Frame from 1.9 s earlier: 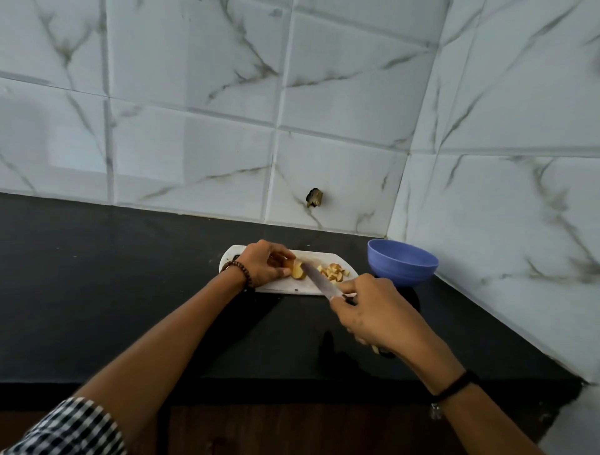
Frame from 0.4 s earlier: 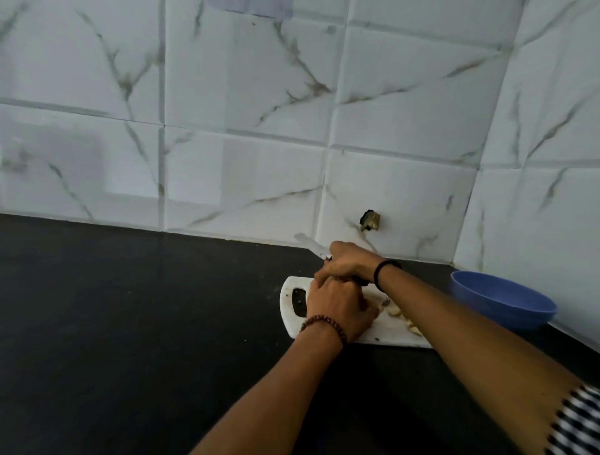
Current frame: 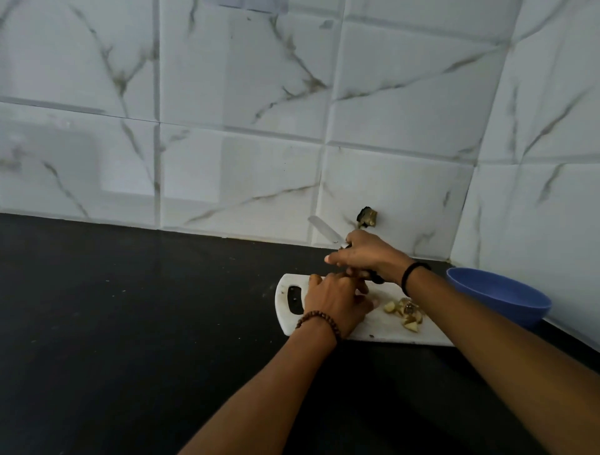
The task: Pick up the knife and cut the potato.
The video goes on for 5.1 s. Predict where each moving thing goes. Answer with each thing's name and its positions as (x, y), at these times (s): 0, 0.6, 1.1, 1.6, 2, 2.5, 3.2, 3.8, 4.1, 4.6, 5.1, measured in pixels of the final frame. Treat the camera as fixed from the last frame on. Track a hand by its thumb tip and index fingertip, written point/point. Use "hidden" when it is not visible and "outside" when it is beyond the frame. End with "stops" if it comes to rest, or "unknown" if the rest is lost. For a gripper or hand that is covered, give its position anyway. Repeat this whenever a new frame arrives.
kitchen knife with black handle: (338, 240) (384, 289) (391, 312) (381, 304) (380, 305) (404, 337) (424, 299) (363, 269) (335, 275) (393, 302) (390, 317)
left hand: (375, 295)/(363, 289) (376, 313)/(363, 304) (375, 313)/(369, 304) (373, 312)/(367, 306) (372, 311)/(367, 305) (371, 310)/(366, 304) (370, 313)/(355, 304) (357, 310)/(356, 303) (359, 312)/(352, 304) (371, 310)/(362, 301) (366, 308)/(367, 306)
right hand: (326, 259)/(342, 256) (392, 298)/(393, 312) (394, 315)/(390, 305) (383, 315)/(387, 319) (384, 317)/(390, 322) (405, 345)/(414, 353) (423, 318)/(432, 326) (362, 289)/(372, 296) (343, 289)/(354, 296) (400, 310)/(394, 298) (395, 319)/(382, 302)

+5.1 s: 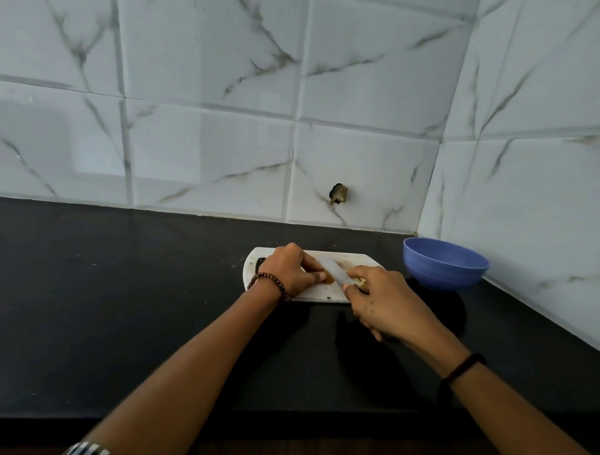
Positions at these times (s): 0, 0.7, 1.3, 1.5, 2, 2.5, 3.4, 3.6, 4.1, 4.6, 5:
kitchen knife with black handle: (344, 280) (339, 276) (370, 307) (376, 281) (323, 254) (324, 241) (351, 282) (349, 281) (350, 289) (374, 289) (351, 288)
potato piece: (327, 278) (329, 278) (326, 277) (326, 277) (316, 267) (306, 257) (334, 281) stops
left hand: (326, 274)/(327, 273) (326, 274)/(326, 271) (326, 273)/(326, 269) (323, 275)/(319, 272) (303, 245)/(296, 246) (306, 250)/(302, 247) (337, 278)/(328, 279) (335, 278)/(327, 281) (335, 277)/(329, 278) (337, 278)/(329, 279) (332, 280)/(328, 281)
right hand: (347, 280)/(338, 267) (342, 289)/(337, 276) (373, 314)/(367, 303) (371, 293)/(375, 282) (321, 269)/(335, 274) (320, 251)/(328, 260) (352, 285)/(354, 289) (351, 284)/(354, 287) (350, 292)/(356, 296) (374, 296)/(377, 292) (351, 293)/(358, 302)

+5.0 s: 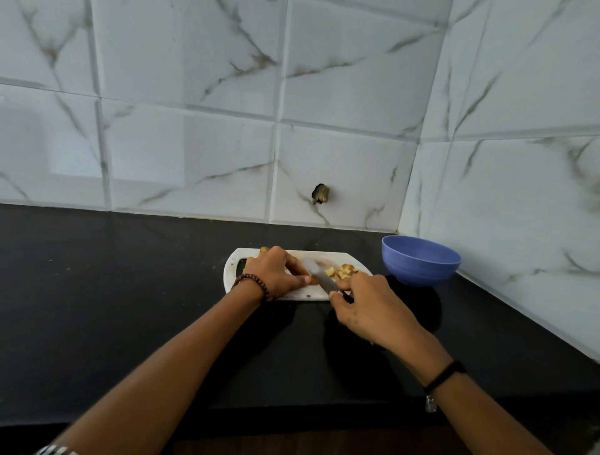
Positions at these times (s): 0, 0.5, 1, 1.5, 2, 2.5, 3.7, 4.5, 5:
kitchen knife with black handle: (329, 285) (325, 284) (340, 303) (332, 297) (350, 290) (331, 282) (334, 279) (323, 281) (319, 280)
left hand: (312, 279)/(308, 280) (311, 276)/(307, 278) (310, 273)/(305, 276) (286, 259)/(287, 255) (285, 259)/(283, 252) (305, 266)/(301, 262) (313, 279)/(307, 276) (309, 279)/(303, 280) (308, 281)/(302, 283)
right hand: (329, 291)/(336, 299) (325, 299)/(331, 291) (342, 311)/(347, 310) (330, 304)/(334, 297) (349, 296)/(352, 284) (332, 287)/(334, 285) (333, 283)/(335, 271) (324, 286)/(325, 283) (318, 290)/(327, 292)

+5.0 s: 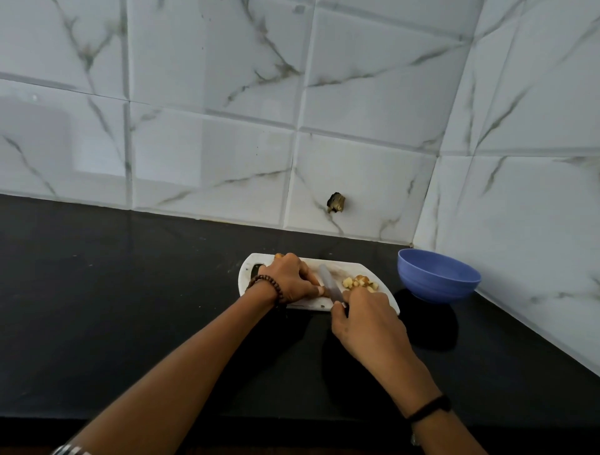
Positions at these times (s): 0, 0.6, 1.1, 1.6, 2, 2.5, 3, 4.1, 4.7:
kitchen knife with black handle: (335, 291) (332, 288) (331, 298) (348, 292) (354, 289) (336, 274) (350, 288) (367, 317) (355, 311)
potato piece: (324, 292) (325, 292) (323, 292) (323, 291) (323, 290) (327, 288) (337, 294) (334, 294) (322, 291)
left hand: (323, 291)/(316, 292) (324, 291)/(317, 294) (325, 293)/(317, 296) (325, 290)/(318, 293) (330, 291)/(327, 291) (327, 283)/(329, 277) (337, 286)/(329, 286) (337, 286)/(330, 286) (320, 278)/(323, 280)
right hand: (333, 301)/(341, 304) (332, 302)/(335, 279) (330, 311)/(338, 302) (348, 299)/(351, 292) (347, 297)/(358, 303) (336, 292)/(340, 297) (351, 294)/(347, 278) (373, 333)/(376, 324) (355, 322)/(354, 307)

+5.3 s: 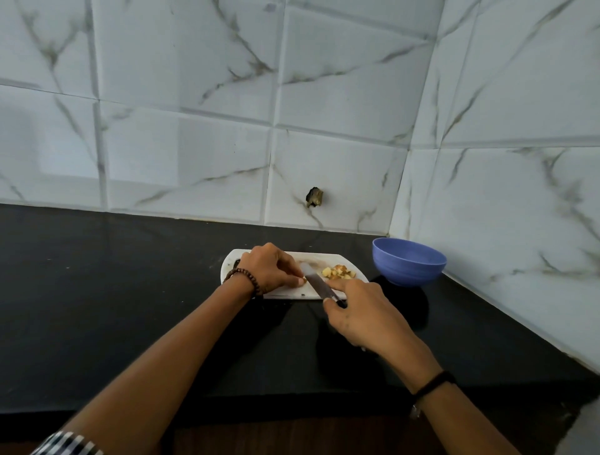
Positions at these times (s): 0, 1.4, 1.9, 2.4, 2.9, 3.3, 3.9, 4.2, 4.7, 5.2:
kitchen knife with black handle: (324, 291) (330, 295) (337, 295) (319, 301) (326, 285) (320, 283) (325, 278) (319, 276) (309, 270) (322, 290)
potato piece: hidden hidden (282, 260) (282, 260) (282, 260) (282, 262) (304, 275) stops
left hand: (304, 283)/(301, 277) (295, 273)/(299, 273) (275, 258)/(278, 257) (274, 257)/(275, 256) (279, 254)/(285, 239) (282, 258)/(284, 248) (307, 280)/(305, 273) (306, 278)/(302, 273) stops
right hand: (324, 296)/(320, 277) (328, 304)/(326, 285) (337, 303)/(339, 287) (322, 308)/(316, 283) (326, 292)/(325, 269) (319, 288)/(319, 269) (326, 284)/(327, 265) (321, 282)/(317, 269) (315, 276)/(307, 278) (328, 295)/(325, 301)

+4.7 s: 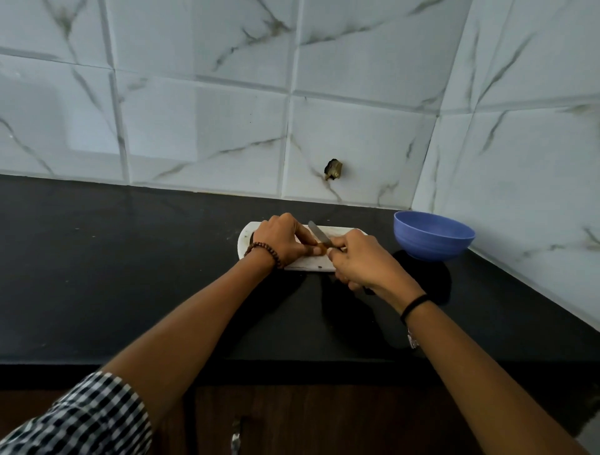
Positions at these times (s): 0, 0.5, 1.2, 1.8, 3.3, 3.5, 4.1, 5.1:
kitchen knife with black handle: (326, 242) (339, 262) (346, 240) (308, 218) (335, 242) (332, 248) (353, 251) (343, 249)
left hand: (323, 247)/(317, 242) (322, 248)/(317, 246) (317, 244)/(312, 237) (301, 219)/(292, 219) (335, 249)/(326, 251) (335, 251)/(326, 251) (332, 248)/(327, 242) (326, 244)/(325, 245)
right hand: (332, 248)/(324, 251) (345, 268)/(342, 273) (340, 253)/(345, 260) (311, 236)/(311, 240) (339, 251)/(341, 241) (339, 262)/(340, 251) (354, 255)/(352, 242) (349, 252)/(345, 236)

